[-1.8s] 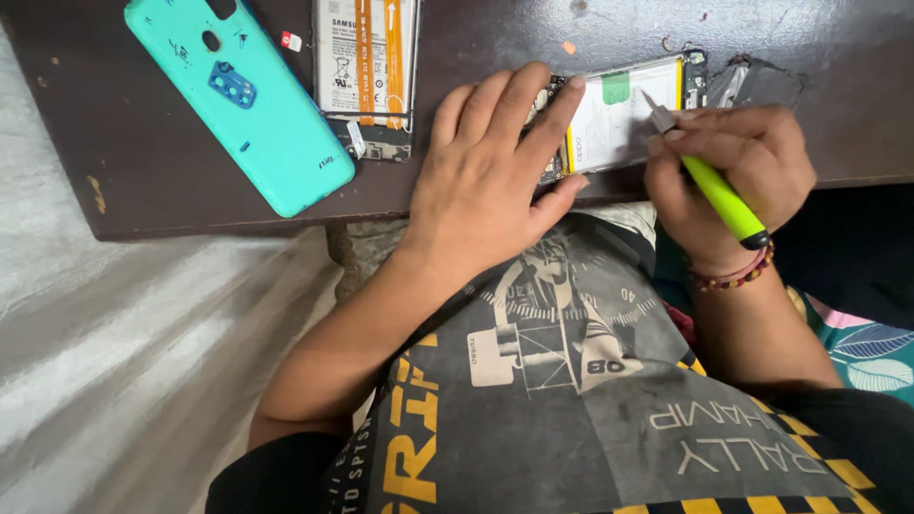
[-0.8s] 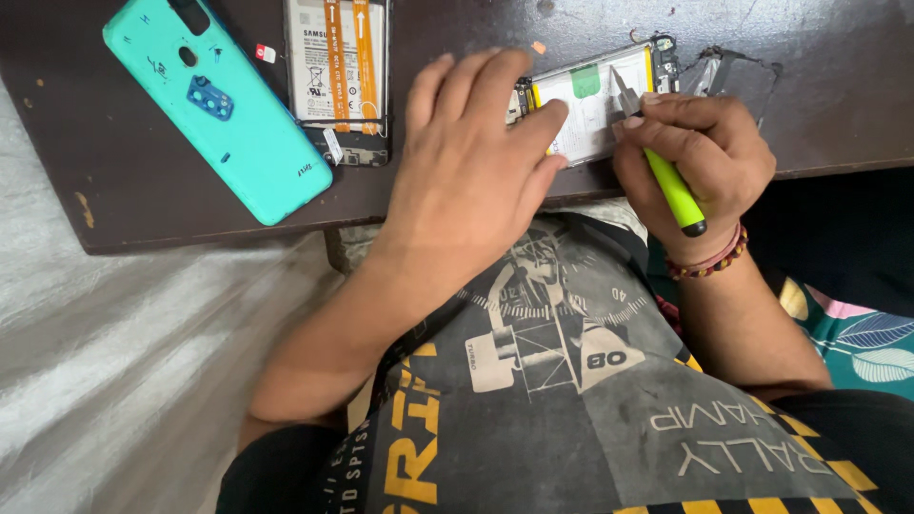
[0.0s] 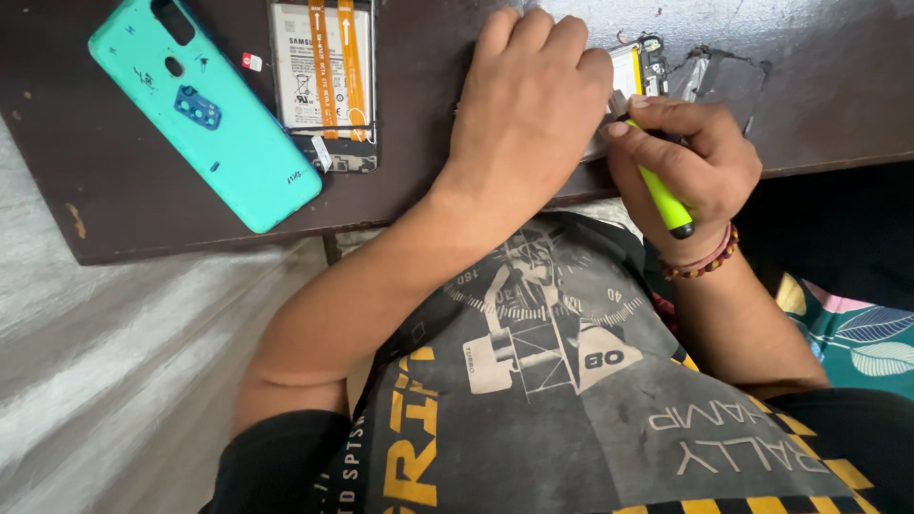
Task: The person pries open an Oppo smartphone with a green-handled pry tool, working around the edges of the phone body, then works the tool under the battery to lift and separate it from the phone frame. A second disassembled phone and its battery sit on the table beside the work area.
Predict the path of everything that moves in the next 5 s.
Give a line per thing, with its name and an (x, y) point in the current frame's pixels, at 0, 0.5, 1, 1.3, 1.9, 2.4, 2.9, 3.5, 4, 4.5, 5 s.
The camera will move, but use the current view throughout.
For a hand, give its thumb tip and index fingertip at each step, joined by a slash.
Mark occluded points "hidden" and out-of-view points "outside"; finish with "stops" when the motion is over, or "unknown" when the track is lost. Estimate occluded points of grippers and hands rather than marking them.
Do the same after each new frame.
left hand: (591, 85)/(583, 79) (591, 84)/(587, 68) (591, 81)/(587, 70) (595, 80)/(588, 71) (597, 75)/(592, 54) (593, 67)/(593, 52) (596, 44)/outside (567, 53)/(585, 43) (545, 78)/(567, 67) (560, 122)/(574, 63) (565, 127)/(579, 58)
right hand: (615, 130)/(624, 136) (604, 132)/(611, 137) (613, 128)/(621, 135) (615, 124)/(622, 136) (607, 122)/(612, 134) (619, 117)/(622, 121) (621, 117)/(640, 120) (626, 121)/(643, 118) (601, 160)/(628, 156) (596, 154)/(611, 155) (597, 156)/(615, 151)

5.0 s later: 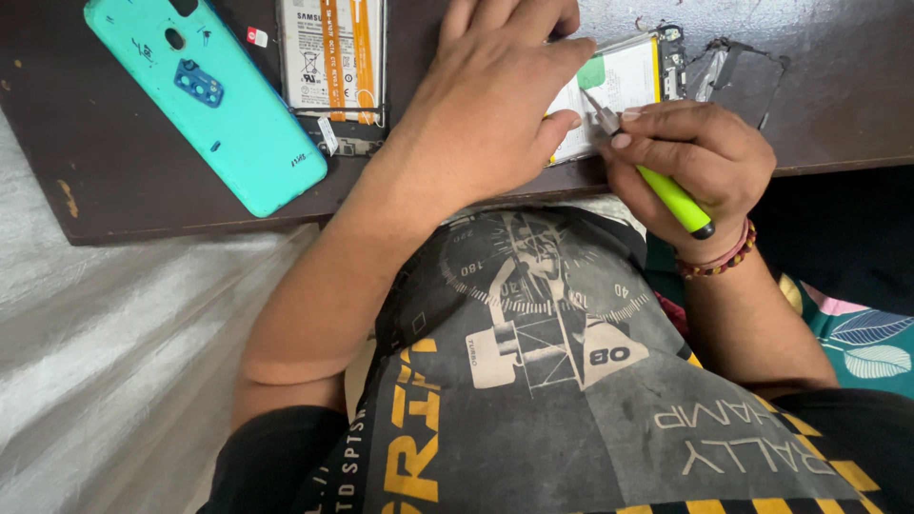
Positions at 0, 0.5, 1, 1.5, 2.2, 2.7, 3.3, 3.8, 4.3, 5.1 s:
green-handled pry tool: (650, 170) (665, 172) (745, 175) (741, 173) (768, 117) (788, 78) (771, 44) (706, 1) (635, 105) (610, 105)
left hand: (574, 119)/(590, 47) (574, 120)/(589, 45) (575, 121)/(585, 38) (569, 125)/(577, 44) (559, 169)/(541, 50) (554, 191)/(539, 86) (557, 203)/(542, 117) (538, 186)/(557, 138) (568, 213)/(566, 137) (566, 213)/(560, 136)
right hand: (605, 149)/(623, 144) (619, 141)/(644, 142) (746, 142)/(714, 136) (741, 133)/(681, 160) (772, 76)/(715, 76) (761, 56)/(717, 34) (717, 22)/(683, 13) outside (603, 98)/(604, 80) (580, 113)/(582, 93)

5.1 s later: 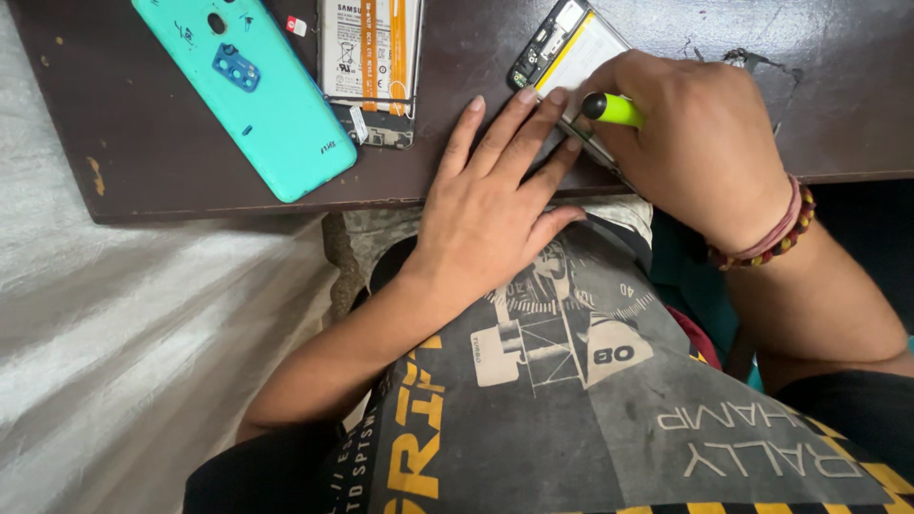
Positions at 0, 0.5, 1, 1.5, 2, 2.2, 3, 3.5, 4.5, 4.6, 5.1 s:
green-handled pry tool: (626, 113) (625, 134) (624, 134) (590, 140) (589, 138) (610, 147) (616, 134) (590, 166) (617, 136) (617, 138) (608, 146)
left hand: (576, 218)/(573, 142) (574, 217)/(574, 144) (570, 209)/(574, 144) (570, 204)/(572, 154) (573, 202)/(576, 150) (576, 205)/(579, 148) (572, 205)/(576, 144) stops
right hand: (595, 120)/(598, 100) (600, 135)/(608, 112) (598, 135)/(614, 111) (588, 144)/(585, 105) (591, 141)/(605, 100) (591, 160)/(600, 106) (605, 139)/(602, 113) (578, 183)/(574, 152) (617, 134)/(606, 115) (617, 138)/(605, 118) (614, 143)/(595, 113)

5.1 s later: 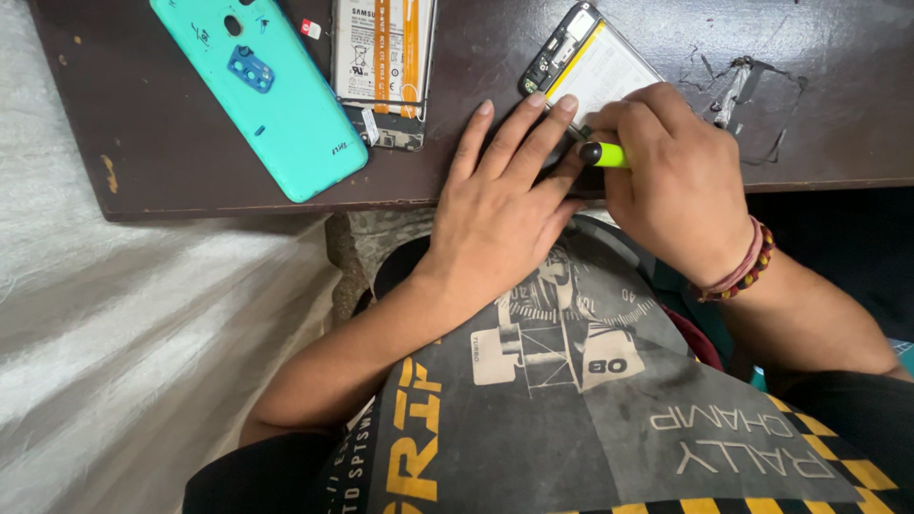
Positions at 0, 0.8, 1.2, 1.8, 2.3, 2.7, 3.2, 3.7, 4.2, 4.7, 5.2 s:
green-handled pry tool: (613, 156) (648, 164) (663, 188) (658, 152) (637, 171) (630, 189) (624, 196) (621, 202) (627, 181) (631, 172) (615, 190)
left hand: (576, 206)/(581, 156) (575, 211)/(580, 151) (573, 214)/(578, 135) (576, 214)/(575, 139) (575, 210)/(572, 135) (576, 213)/(571, 139) (574, 210)/(568, 141) (573, 210)/(567, 143) (573, 207)/(567, 138) (571, 206)/(563, 144) (571, 207)/(565, 136)
right hand: (619, 152)/(601, 123) (611, 157)/(623, 125) (601, 184)/(627, 152) (600, 148)/(615, 114) (600, 143)/(598, 119) (602, 146)/(600, 131) (599, 150)/(595, 136) (592, 164)/(595, 142) (601, 153)/(608, 121) (582, 156)/(621, 142) (573, 151)/(601, 153)

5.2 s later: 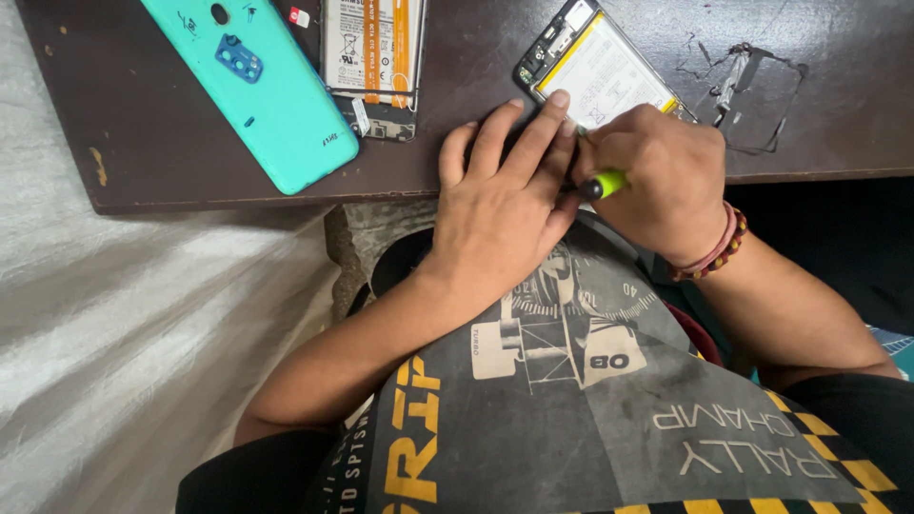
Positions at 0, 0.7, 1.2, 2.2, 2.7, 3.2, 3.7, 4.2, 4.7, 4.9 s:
green-handled pry tool: (615, 181) (609, 176) (778, 56) stops
opened Oppo phone with yellow-edged battery: (618, 91) (618, 91) (618, 91) (616, 90) (606, 100) (582, 94) stops
left hand: (572, 200)/(566, 127) (569, 200)/(562, 126) (561, 157)/(575, 101) (556, 173)/(568, 127) (557, 195)/(557, 136) (545, 210)/(542, 150) (547, 191)/(544, 146) (553, 184)/(545, 149) (553, 149)/(556, 68) (547, 157)/(550, 75)
right hand: (574, 143)/(602, 144) (594, 169)/(598, 152) (773, 83)/(774, 59) (600, 173)/(618, 133) (594, 179)/(592, 151) (595, 156)/(580, 133) (575, 163)/(574, 109) (578, 147)/(580, 122) (574, 150)/(574, 136) (571, 157)/(573, 148)

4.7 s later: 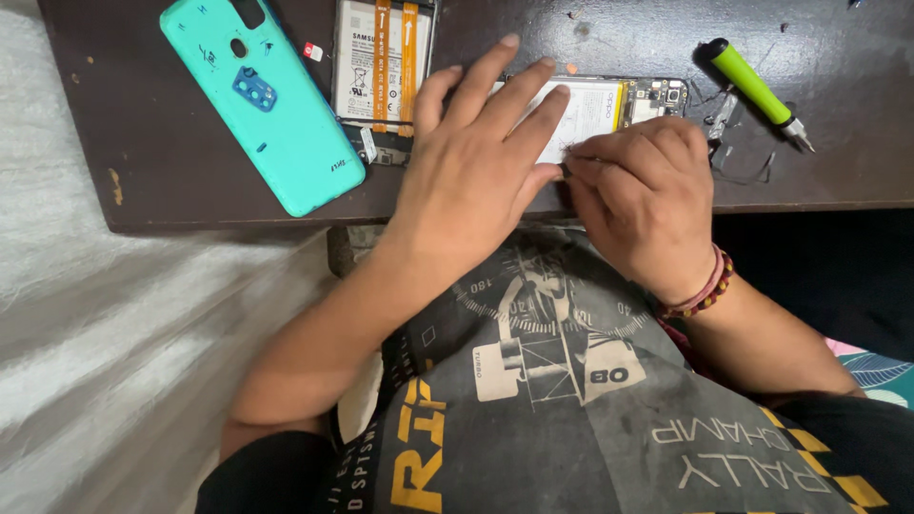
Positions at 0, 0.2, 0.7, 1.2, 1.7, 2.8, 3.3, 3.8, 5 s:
green-handled pry tool: (761, 97) (761, 97) (761, 97) (761, 97) (761, 97) (761, 97) (765, 96) (772, 86) (703, 206)
left hand: (553, 176)/(556, 101) (547, 183)/(550, 106) (544, 183)/(546, 101) (541, 179)/(554, 90) (542, 177)/(562, 67) (547, 179)/(568, 67) (542, 197)/(562, 140) (530, 195)/(564, 176) (550, 202)/(550, 199)
right hand: (574, 176)/(573, 164) (571, 183)/(572, 175) (566, 186)/(574, 195) (567, 178)/(570, 165) (562, 175)/(564, 169) (567, 175)/(568, 170) (774, 139)/(780, 115) (795, 127)/(803, 97) (660, 209)/(704, 188)

